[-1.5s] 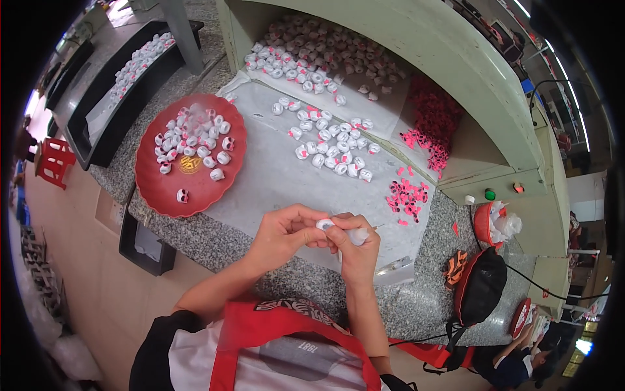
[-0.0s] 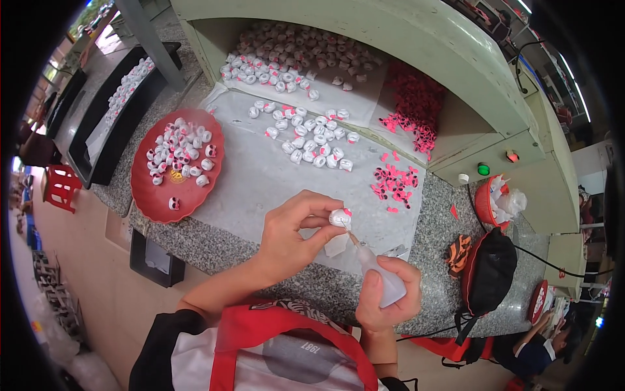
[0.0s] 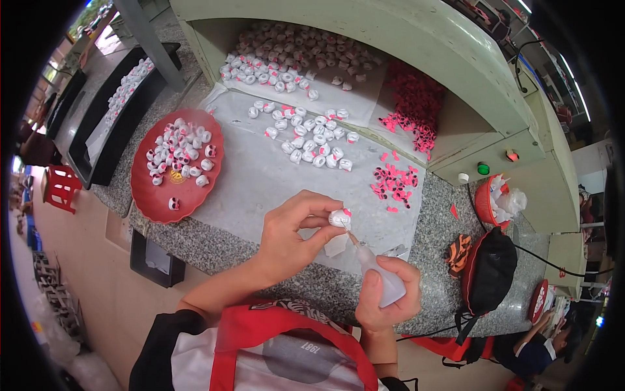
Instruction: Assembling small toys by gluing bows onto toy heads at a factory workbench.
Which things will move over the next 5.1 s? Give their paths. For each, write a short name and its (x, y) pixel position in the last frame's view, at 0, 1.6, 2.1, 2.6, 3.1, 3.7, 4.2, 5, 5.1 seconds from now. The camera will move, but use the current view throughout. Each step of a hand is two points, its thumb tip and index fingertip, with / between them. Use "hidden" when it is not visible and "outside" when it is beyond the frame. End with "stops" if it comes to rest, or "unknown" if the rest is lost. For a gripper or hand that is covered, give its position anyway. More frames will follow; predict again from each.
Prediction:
translucent glue squeeze bottle: (382, 280) (384, 279) (386, 261) (406, 218) (375, 254) (373, 254) (380, 261) (372, 251) (369, 249)
white toy head with pink bow: (340, 218) (335, 219) (327, 212) (340, 223) (327, 221) (337, 241) (344, 238) (341, 232) (340, 228)
left hand: (336, 227)/(338, 203) (331, 233)/(335, 206) (327, 225)/(330, 201) (335, 236)/(341, 212) (323, 232)/(328, 210) (327, 249)/(341, 230) (334, 247)/(345, 226) (337, 239)/(344, 222) (336, 233)/(343, 218)
right hand: (369, 271)/(382, 259) (370, 270)/(386, 258) (381, 258)/(385, 251) (398, 213)/(408, 208) (346, 241)/(353, 228) (339, 251)/(354, 242) (347, 250)/(359, 244) (345, 241)/(351, 231) (344, 238)/(349, 229)

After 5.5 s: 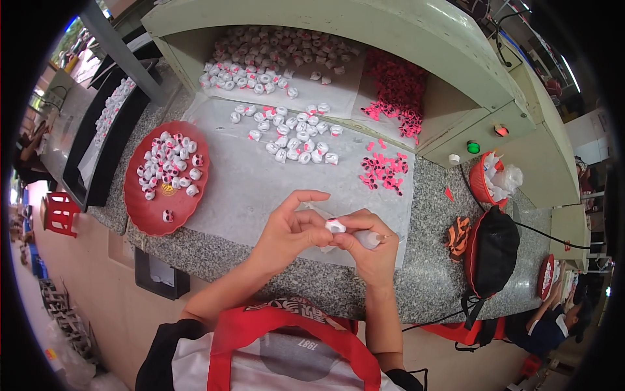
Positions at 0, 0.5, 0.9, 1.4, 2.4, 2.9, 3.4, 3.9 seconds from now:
translucent glue squeeze bottle: (367, 239) (346, 233) (302, 220) (357, 237) (381, 268) (375, 267) (382, 266) (383, 270)
white toy head with pink bow: (335, 227) (311, 223) (233, 188) hidden hidden hidden hidden hidden
left hand: (325, 228)/(328, 210) (304, 226)/(309, 212) (224, 192)/(227, 182) (200, 109)/(201, 101) (328, 221)/(325, 196) (324, 218)/(325, 192) stops
right hand: (333, 239)/(340, 224) (312, 230)/(319, 215) (278, 217)/(284, 207) (333, 229)/(343, 216) (366, 259)/(382, 246) (361, 259)/(373, 246) (365, 260)/(377, 246) (368, 262)/(379, 249)

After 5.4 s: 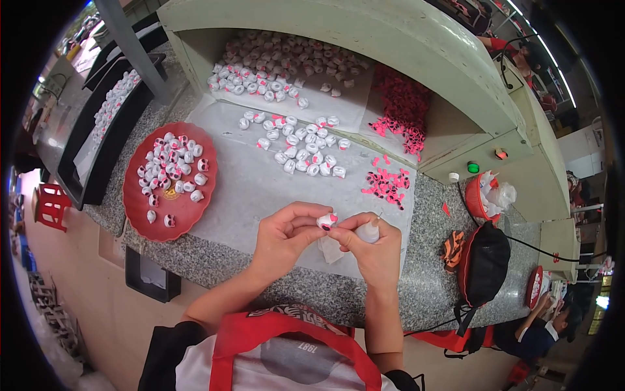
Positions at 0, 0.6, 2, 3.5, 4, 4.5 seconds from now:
translucent glue squeeze bottle: (368, 232) (373, 245) (332, 240) (376, 275) (376, 275) (385, 277)
white toy head with pink bow: (326, 222) (341, 231) hidden hidden hidden hidden
small pink and black toy accessory: (325, 228) (343, 237) hidden hidden hidden hidden
left hand: (320, 232)/(324, 212) (333, 236)/(340, 220) (237, 164)/(237, 149) (324, 231)/(329, 206) (320, 232)/(322, 204) (321, 233)/(323, 203)
right hand: (333, 230)/(342, 228) (345, 240)/(348, 228) (310, 238)/(309, 226) (365, 266)/(372, 254) (361, 267)/(372, 255) (372, 270)/(380, 258)

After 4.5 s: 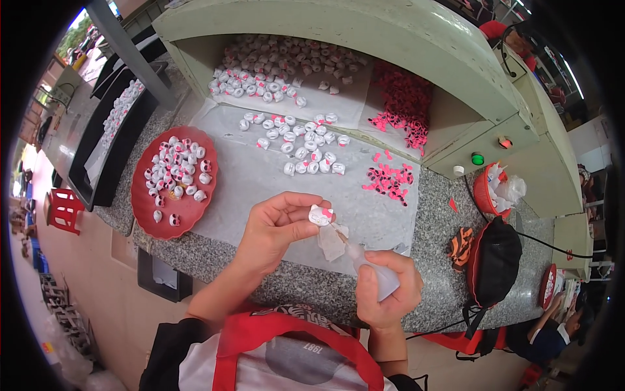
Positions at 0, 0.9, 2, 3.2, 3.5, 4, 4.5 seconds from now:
translucent glue squeeze bottle: (378, 275) (380, 208) (367, 245) (369, 249) (348, 240) (329, 230) (377, 235)
white toy head with pink bow: (321, 215) (321, 210) (334, 229) (330, 241) (315, 232) hidden hidden
white toy head with pink bow: (289, 169) (289, 169) (289, 169) (289, 169) (289, 169) (289, 169) (317, 192)
small pink and black toy accessory: hidden (370, 199) (336, 235) hidden hidden hidden hidden
left hand: (315, 229)/(318, 199) (319, 222)/(321, 199) (327, 235)/(334, 218) (326, 247)/(332, 226) (309, 239)/(313, 222) (208, 173)/(203, 156) (308, 189)/(318, 174)
right hand: (364, 267)/(373, 255) (370, 204)/(376, 198) (336, 238)/(344, 225) (337, 244)/(341, 231) (318, 240)/(320, 228) (302, 229)/(311, 219) (364, 241)/(381, 219)

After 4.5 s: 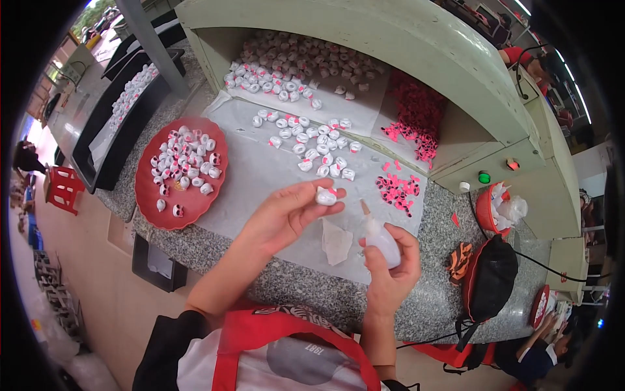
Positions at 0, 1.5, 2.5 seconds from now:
translucent glue squeeze bottle: (382, 243) (381, 288) (379, 283)
white toy head with pink bow: (326, 196) (334, 223) (329, 226)
left hand: (317, 193)/(327, 178) (327, 238)/(336, 206) (324, 239)/(335, 211)
right hand: (369, 248)/(387, 228) (366, 278)/(375, 268) (364, 273)/(373, 263)

